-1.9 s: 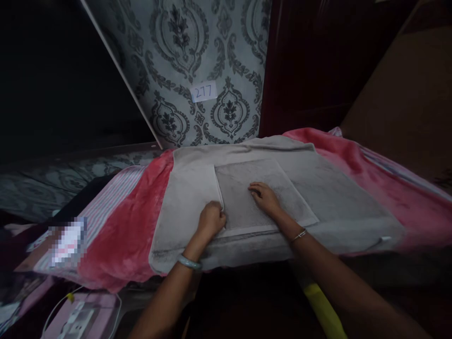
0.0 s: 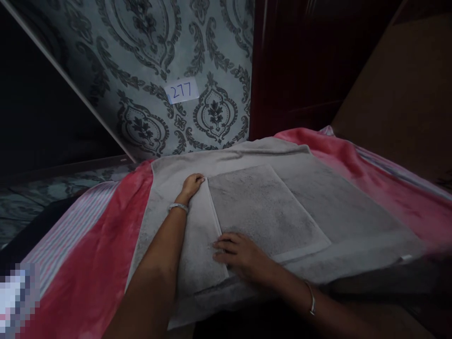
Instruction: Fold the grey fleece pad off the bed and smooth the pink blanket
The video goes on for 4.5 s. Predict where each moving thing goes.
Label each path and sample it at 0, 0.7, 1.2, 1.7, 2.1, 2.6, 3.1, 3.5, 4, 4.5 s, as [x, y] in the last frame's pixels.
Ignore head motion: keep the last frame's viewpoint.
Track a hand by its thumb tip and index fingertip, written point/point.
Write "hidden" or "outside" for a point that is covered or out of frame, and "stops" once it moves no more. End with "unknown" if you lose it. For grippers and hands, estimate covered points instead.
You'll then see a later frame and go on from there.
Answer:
left hand: [202, 180]/[204, 180] [181, 194]/[186, 186] [181, 199]/[185, 188] [165, 277]/[166, 252] [172, 286]/[167, 257] [162, 280]/[165, 256] [228, 275]/[226, 248] [226, 273]/[224, 248] stops
right hand: [225, 262]/[212, 260] [183, 259]/[172, 239] [198, 315]/[176, 289] [154, 243]/[142, 234] [168, 202]/[165, 194] [172, 225]/[166, 210] [195, 196]/[190, 187] [203, 192]/[198, 181] [305, 206]/[301, 194] [301, 211]/[297, 197]

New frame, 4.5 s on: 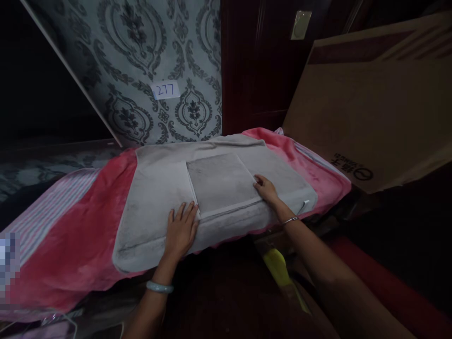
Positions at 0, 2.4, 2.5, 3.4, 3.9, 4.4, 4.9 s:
small grey fleece towel: [203, 190] [176, 197] [175, 197] [173, 196] [167, 198] stops
left hand: [196, 221]/[198, 206] [151, 195]/[144, 186] unknown
right hand: [253, 184]/[253, 176] [213, 189]/[211, 188] [214, 189]/[212, 188] [185, 194]/[179, 182] [164, 230]/[157, 214] stops

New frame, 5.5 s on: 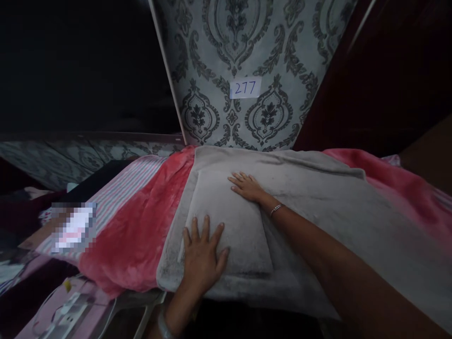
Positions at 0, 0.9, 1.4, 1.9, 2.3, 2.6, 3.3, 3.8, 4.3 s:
left hand: [228, 251]/[223, 225] [207, 254]/[210, 236] [203, 261]/[206, 243] [205, 260]/[207, 240] [208, 257]/[208, 239] [208, 256]/[207, 237] [223, 258]/[234, 234] [227, 195]/[230, 185] [225, 180]/[222, 170]
right hand: [231, 189]/[228, 179] [201, 219]/[192, 207] [198, 180]/[197, 173] [199, 202]/[195, 189] [210, 221]/[204, 205] [223, 226]/[218, 208] [227, 267]/[214, 246] [220, 284]/[207, 255] [228, 280]/[214, 250]

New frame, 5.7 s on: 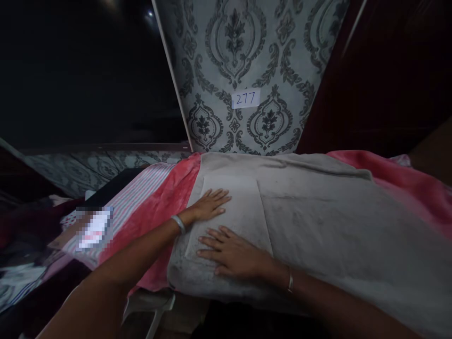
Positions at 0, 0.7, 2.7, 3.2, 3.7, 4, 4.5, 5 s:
small grey fleece towel: [227, 217] [227, 217] [256, 234] [255, 226] stops
left hand: [225, 209]/[231, 198] [212, 182]/[207, 175] [216, 217]/[212, 220] unknown

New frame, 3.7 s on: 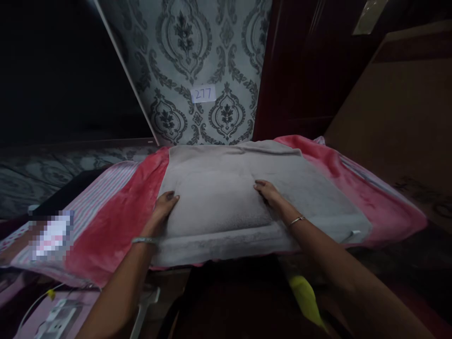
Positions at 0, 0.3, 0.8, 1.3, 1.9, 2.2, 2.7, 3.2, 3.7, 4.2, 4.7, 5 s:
left hand: [177, 194]/[173, 189] [215, 178]/[214, 168] [214, 181]/[210, 174] [188, 180]/[181, 176] [228, 218]/[219, 201] [188, 219]/[185, 206] [213, 184]/[211, 174] [201, 177]/[197, 173] [186, 184]/[179, 178] [217, 210]/[214, 196] [184, 215]/[177, 201] [176, 199]/[169, 194]
right hand: [254, 185]/[253, 179] [240, 167]/[236, 159] [233, 180]/[230, 175] [233, 179]/[230, 174] [236, 204]/[232, 194] [234, 204]/[231, 193] [231, 175]/[230, 166] [225, 179]/[225, 173] [225, 177]/[226, 170] [224, 204]/[222, 192] stops

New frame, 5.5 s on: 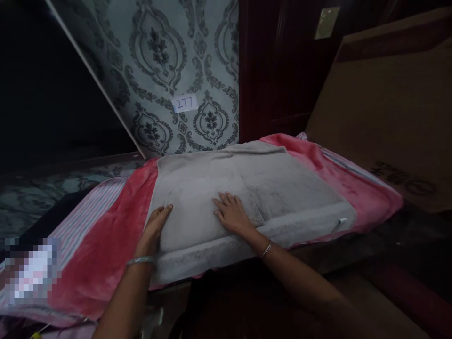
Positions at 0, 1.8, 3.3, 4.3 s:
small grey fleece towel: [206, 210] [205, 198] [224, 203] [224, 203]
left hand: [172, 206]/[168, 207] [168, 202]/[166, 197] unknown
right hand: [216, 211]/[213, 200] [229, 167]/[226, 163] [223, 182]/[223, 174] [239, 177]/[234, 172]

